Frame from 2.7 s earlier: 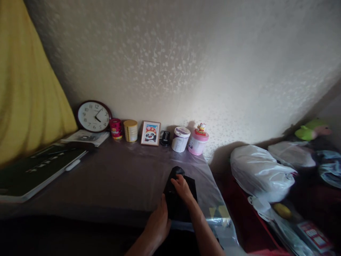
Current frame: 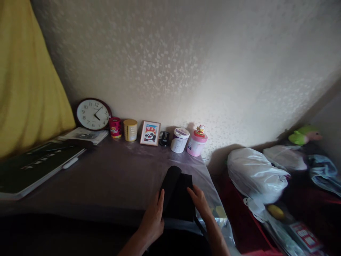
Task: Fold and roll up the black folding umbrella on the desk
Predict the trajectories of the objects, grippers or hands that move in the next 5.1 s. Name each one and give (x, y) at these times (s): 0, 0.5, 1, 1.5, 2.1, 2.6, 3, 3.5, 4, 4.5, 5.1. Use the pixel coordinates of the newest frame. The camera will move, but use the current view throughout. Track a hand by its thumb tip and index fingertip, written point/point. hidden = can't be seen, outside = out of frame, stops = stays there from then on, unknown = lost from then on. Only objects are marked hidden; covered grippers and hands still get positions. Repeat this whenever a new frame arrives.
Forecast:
left hand: (157, 217)/(163, 189) (159, 216)/(164, 190) (158, 211)/(157, 197) (162, 209)/(165, 192) (162, 209)/(162, 191) (165, 208)/(162, 191) (158, 217)/(161, 192) (157, 216)/(163, 190) (158, 214)/(157, 193) (159, 215)/(162, 195) (158, 214)/(162, 197)
right hand: (187, 187)/(186, 189) (169, 175)/(169, 173) (164, 177)/(161, 179) (162, 184)/(157, 184) (179, 168)/(177, 166) (191, 186)/(188, 186) (182, 180)/(180, 179) (169, 177)/(170, 172) (163, 184)/(160, 181) (162, 185)/(159, 182) (165, 188)/(160, 184)

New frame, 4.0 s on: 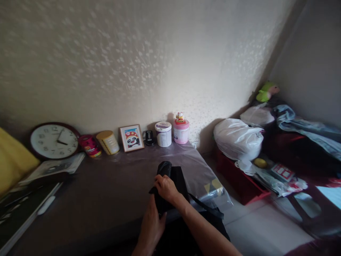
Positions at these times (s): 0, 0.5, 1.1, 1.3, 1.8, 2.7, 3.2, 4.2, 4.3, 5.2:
left hand: (161, 211)/(154, 193) (161, 212)/(159, 193) (160, 211)/(160, 195) (160, 212)/(157, 198) (159, 212)/(157, 199) (160, 211)/(158, 198) (160, 211)/(158, 198) (158, 214)/(162, 197) (158, 213)/(162, 196) unknown
right hand: (157, 182)/(154, 180) (157, 183)/(153, 182) (159, 186)/(154, 184) (160, 182)/(157, 181) (162, 164)/(161, 161) (176, 172)/(177, 169) (166, 173)/(168, 166) (164, 173)/(171, 167) (162, 174)/(171, 167) (163, 176)/(170, 169)

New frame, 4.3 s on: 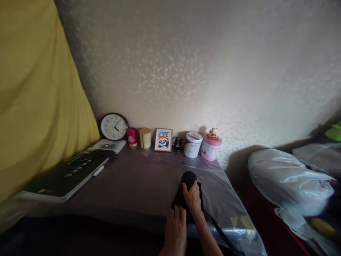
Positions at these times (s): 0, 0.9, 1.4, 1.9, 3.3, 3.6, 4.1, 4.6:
black folding umbrella: (186, 198) (186, 198) (193, 195) (196, 195) (199, 208) (198, 207) (197, 209) (203, 212)
right hand: (185, 184)/(194, 180) (185, 187)/(193, 183) (196, 184)/(197, 183) (198, 187)/(198, 184) (202, 190)/(199, 190) (199, 191)/(199, 192) (199, 194)/(201, 193) (205, 196)/(206, 196)

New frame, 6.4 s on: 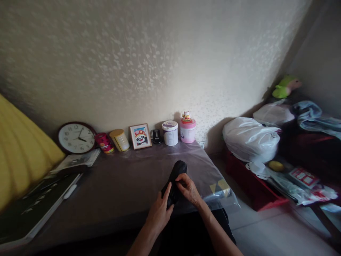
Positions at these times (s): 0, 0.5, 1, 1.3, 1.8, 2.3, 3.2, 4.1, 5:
left hand: (171, 204)/(169, 183) (170, 203)/(173, 186) (168, 205)/(169, 188) (165, 207)/(164, 189) (160, 212)/(163, 190) (160, 209)/(163, 189) (157, 202)/(155, 185) (162, 208)/(161, 188) (160, 221)/(157, 218)
right hand: (178, 183)/(176, 181) (180, 184)/(179, 184) (171, 181)/(169, 181) (170, 175)/(169, 177) (170, 180)/(162, 176) (185, 176)/(181, 174) (197, 177)/(193, 175) (198, 177)/(194, 175) unknown

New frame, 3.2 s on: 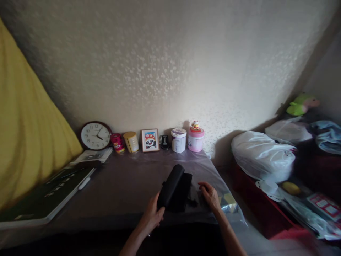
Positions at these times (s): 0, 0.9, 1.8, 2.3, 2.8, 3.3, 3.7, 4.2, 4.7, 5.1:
black folding umbrella: (174, 188) (178, 185) (177, 187) (179, 183) (180, 183) (181, 185) (187, 190) stops
left hand: (161, 206)/(160, 189) (166, 211)/(166, 192) (165, 221)/(162, 218) (171, 205)/(169, 204) (176, 204)/(176, 193) (172, 210)/(171, 194) (175, 213)/(172, 195) (173, 219)/(174, 193) (170, 224)/(175, 197) (174, 222)/(175, 200)

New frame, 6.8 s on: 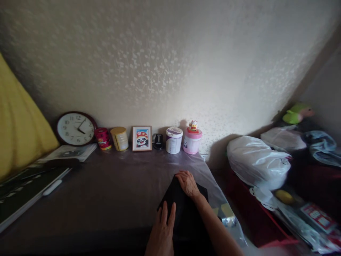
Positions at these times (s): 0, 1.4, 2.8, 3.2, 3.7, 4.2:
black folding umbrella: (181, 204) (179, 199) (177, 196) (177, 200) stops
left hand: (163, 239)/(173, 206) (170, 229)/(175, 205) (164, 226)/(172, 206) (160, 227)/(173, 203) (161, 228)/(171, 202) (158, 230)/(170, 205)
right hand: (178, 177)/(174, 179) (180, 178)/(180, 179) (168, 198)/(162, 198) (172, 179)/(169, 180) (183, 171)/(179, 172) (208, 192)/(206, 197)

